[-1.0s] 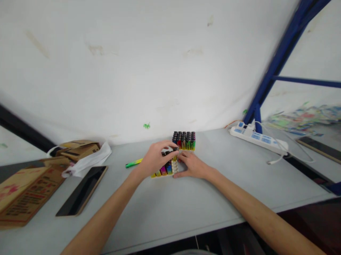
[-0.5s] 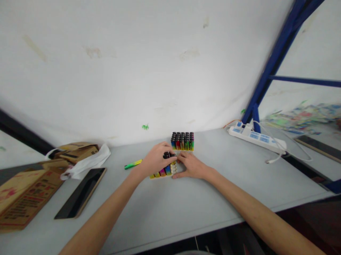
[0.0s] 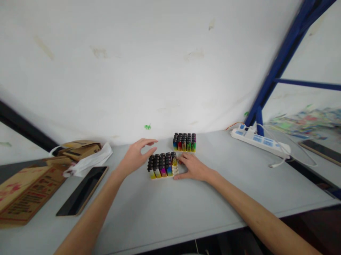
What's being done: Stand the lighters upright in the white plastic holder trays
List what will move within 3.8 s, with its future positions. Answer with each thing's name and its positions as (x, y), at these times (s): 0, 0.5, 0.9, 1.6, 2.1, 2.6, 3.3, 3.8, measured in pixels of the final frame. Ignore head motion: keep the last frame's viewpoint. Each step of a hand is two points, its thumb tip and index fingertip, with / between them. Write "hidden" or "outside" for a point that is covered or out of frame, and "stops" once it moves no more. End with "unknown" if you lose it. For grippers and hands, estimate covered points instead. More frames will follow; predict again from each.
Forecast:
green and yellow lighter: (134, 158) (132, 153) (129, 149) (132, 156) (131, 152) (175, 157) (176, 162) hidden
left hand: (158, 150)/(158, 143) (134, 159)/(133, 155) (136, 142)/(138, 145) (143, 152)/(137, 163) (141, 150)/(137, 161) (177, 148)/(177, 153) (177, 160)/(178, 161) (179, 161)/(179, 162)

